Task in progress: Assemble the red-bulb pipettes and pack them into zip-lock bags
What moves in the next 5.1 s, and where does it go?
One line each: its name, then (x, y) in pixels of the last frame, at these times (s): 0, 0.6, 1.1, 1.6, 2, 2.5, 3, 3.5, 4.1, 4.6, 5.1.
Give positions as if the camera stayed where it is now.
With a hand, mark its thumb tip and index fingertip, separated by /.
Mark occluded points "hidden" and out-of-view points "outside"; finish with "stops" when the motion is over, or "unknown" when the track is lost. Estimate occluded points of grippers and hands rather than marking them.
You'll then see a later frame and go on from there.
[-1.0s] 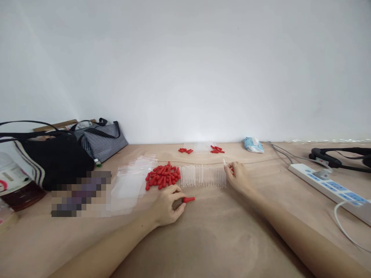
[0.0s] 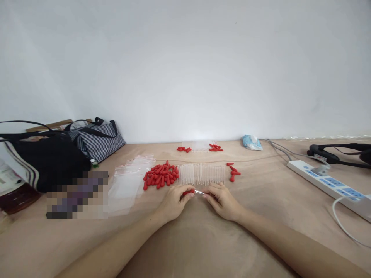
red rubber bulb: (190, 192) (190, 199) (190, 201) (191, 198) (235, 158) (239, 163) (236, 164) stops
clear pipette tube: (200, 192) (200, 198) (198, 199) (201, 198) (244, 165) hidden hidden hidden (243, 176) stops
red rubber bulb: (232, 178) (232, 178) (232, 178) (232, 178) (232, 178) (232, 178) (231, 177) (229, 175) (225, 176) (205, 188) (203, 189)
left hand: (193, 193)/(196, 192) (194, 199)/(196, 202) (195, 201)/(196, 206) (195, 202)/(196, 196) (182, 194)/(184, 191) (175, 185)/(174, 186) (178, 177)/(179, 174) (204, 174)/(199, 172) (202, 168)/(201, 168) (182, 189)/(188, 188) (185, 190)/(192, 189)
right hand: (204, 195)/(201, 197) (205, 198)/(202, 201) (202, 199)/(200, 203) (205, 199)/(203, 201) (243, 166)/(242, 170) (236, 170)/(234, 171) (228, 173)/(232, 175) (229, 177)/(228, 170) (225, 178)/(223, 177) (204, 190)/(199, 186) (203, 192)/(196, 189)

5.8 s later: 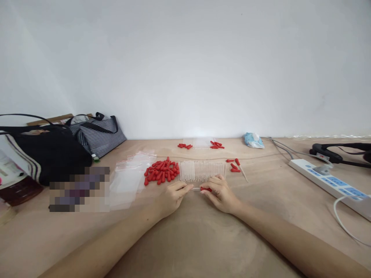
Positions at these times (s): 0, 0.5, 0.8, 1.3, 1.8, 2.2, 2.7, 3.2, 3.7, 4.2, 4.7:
red rubber bulb: (205, 189) (204, 192) (204, 193) (204, 179) (233, 157) (237, 161) (236, 161) (235, 162) stops
clear pipette tube: (195, 188) (195, 191) (194, 192) (193, 185) (241, 167) hidden hidden hidden (241, 174) stops
red rubber bulb: (235, 171) (235, 171) (235, 171) (235, 171) (235, 171) (235, 171) (226, 175) (214, 179) (202, 185) (204, 181) (205, 181)
left hand: (185, 191)/(197, 188) (188, 194)/(197, 191) (190, 194)/(198, 192) (192, 192)/(194, 184) (189, 191)/(189, 185) (188, 192)/(189, 187) (202, 192)/(203, 189) (190, 189)/(192, 188) (191, 183)/(196, 180) (183, 183)/(188, 183) (183, 183)/(188, 182)
right hand: (203, 192)/(201, 192) (201, 194)/(199, 194) (201, 195)/(199, 195) (200, 186)/(202, 185) (235, 161)/(237, 161) (236, 163)/(239, 163) (231, 167)/(231, 168) (223, 167)/(226, 170) (199, 174)/(200, 176) (205, 186)/(207, 182) (207, 189)/(206, 180)

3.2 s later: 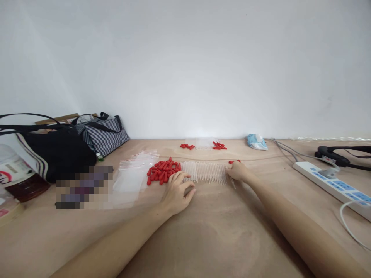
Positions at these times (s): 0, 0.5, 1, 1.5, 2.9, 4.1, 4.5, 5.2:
red rubber bulb: (217, 180) (205, 185) (206, 182) (207, 182) (208, 187) (207, 192) (206, 191) (238, 157)
clear pipette tube: hidden (195, 180) (194, 181) (195, 182) (197, 188) (198, 192) (198, 191) (245, 170)
left hand: (193, 189)/(194, 189) (194, 184)/(198, 181) (185, 184)/(190, 183) (185, 183)/(190, 183) (191, 188)/(196, 187) (195, 193)/(197, 195) (194, 192)/(198, 194) (192, 190)/(194, 179)
right hand: (225, 168)/(228, 171) (202, 175)/(202, 177) (208, 187)/(210, 183) (210, 189)/(208, 180) (205, 191)/(202, 185) (202, 196)/(199, 194) (201, 195)/(198, 195) (238, 163)/(240, 159)

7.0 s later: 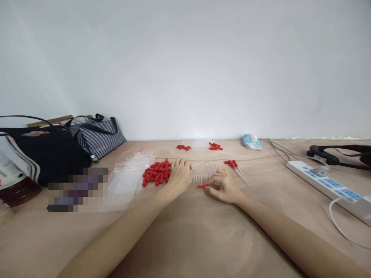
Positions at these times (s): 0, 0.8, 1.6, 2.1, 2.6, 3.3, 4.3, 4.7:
red rubber bulb: (202, 186) (201, 186) (204, 191) (204, 193) (202, 194) (211, 173) (228, 159) (226, 167)
clear pipette tube: hidden (191, 186) (193, 191) (193, 193) (192, 193) (196, 181) (235, 177) hidden
red rubber bulb: (227, 162) (227, 162) (227, 162) (227, 162) (227, 162) (227, 162) (217, 173) (214, 177)
left hand: (190, 170)/(189, 170) (181, 188)/(189, 187) (180, 190)/(192, 190) (182, 192)/(192, 192) (182, 194)/(191, 195) (187, 194)/(188, 176) (187, 194)/(189, 192) (188, 169)/(185, 169)
right hand: (208, 188)/(209, 188) (201, 188)/(200, 189) (201, 194)/(200, 195) (200, 196)/(198, 197) (200, 196)/(198, 196) (210, 175)/(208, 172) (224, 157)/(224, 159) (214, 182)/(216, 183)

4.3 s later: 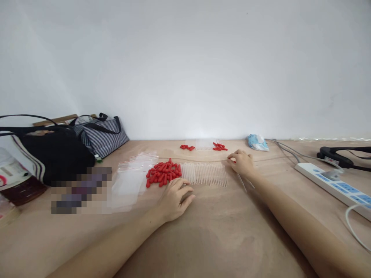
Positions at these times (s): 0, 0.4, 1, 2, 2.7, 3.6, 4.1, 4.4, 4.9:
red rubber bulb: (233, 160) (234, 169) stops
red rubber bulb: (223, 174) (219, 179) (216, 188) (207, 188) (208, 192) (208, 195) (209, 178) (236, 156) (240, 165)
clear pipette tube: hidden hidden hidden (197, 188) (198, 192) (199, 194) (198, 187) (243, 167) (248, 177)
left hand: (192, 196)/(194, 194) (192, 170)/(189, 170) (196, 169)/(190, 167) (190, 190)/(194, 187) (188, 192)/(195, 193) (193, 195)/(199, 195) (197, 194)/(195, 180) (196, 194)/(196, 188) (196, 196)/(198, 195)
right hand: (229, 158)/(229, 160) (220, 184)/(222, 185) (216, 191)/(213, 183) (204, 192)/(201, 188) (206, 195)/(204, 196) (204, 198)/(202, 197) (202, 183)/(201, 184) (234, 161)/(236, 159) (242, 166)/(245, 167)

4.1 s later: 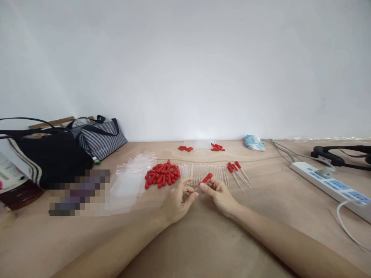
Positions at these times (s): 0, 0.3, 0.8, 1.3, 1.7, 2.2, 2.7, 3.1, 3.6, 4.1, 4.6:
red rubber bulb: (207, 178) (233, 156) (238, 165) hidden hidden hidden hidden (236, 166) stops
clear pipette tube: (197, 188) (241, 167) (245, 176) hidden hidden hidden hidden (239, 178) stops
red rubber bulb: hidden hidden hidden hidden hidden (176, 167) (182, 164) (191, 200) (191, 190) (192, 194) (192, 198)
clear pipette tube: hidden hidden hidden hidden hidden hidden (223, 164) (204, 188) (203, 190) (202, 194) (202, 196)
left hand: (195, 194)/(194, 180) (194, 195)/(195, 188) (194, 196)/(196, 195) (194, 195)/(194, 197) (179, 177)/(176, 175) (181, 168)/(175, 173) (180, 168)/(178, 172) (192, 202)/(193, 196) (191, 191)/(193, 193) (194, 194)/(196, 198) (194, 197)/(196, 202)
right hand: (201, 183)/(200, 184) (232, 161)/(233, 159) (239, 166)/(243, 167) (233, 167)/(234, 168) (226, 174)/(229, 180) (224, 173)/(229, 179) (222, 165)/(225, 169) (213, 193)/(205, 190) (212, 193)/(208, 194) (209, 196)/(205, 196) (212, 195)/(205, 197)

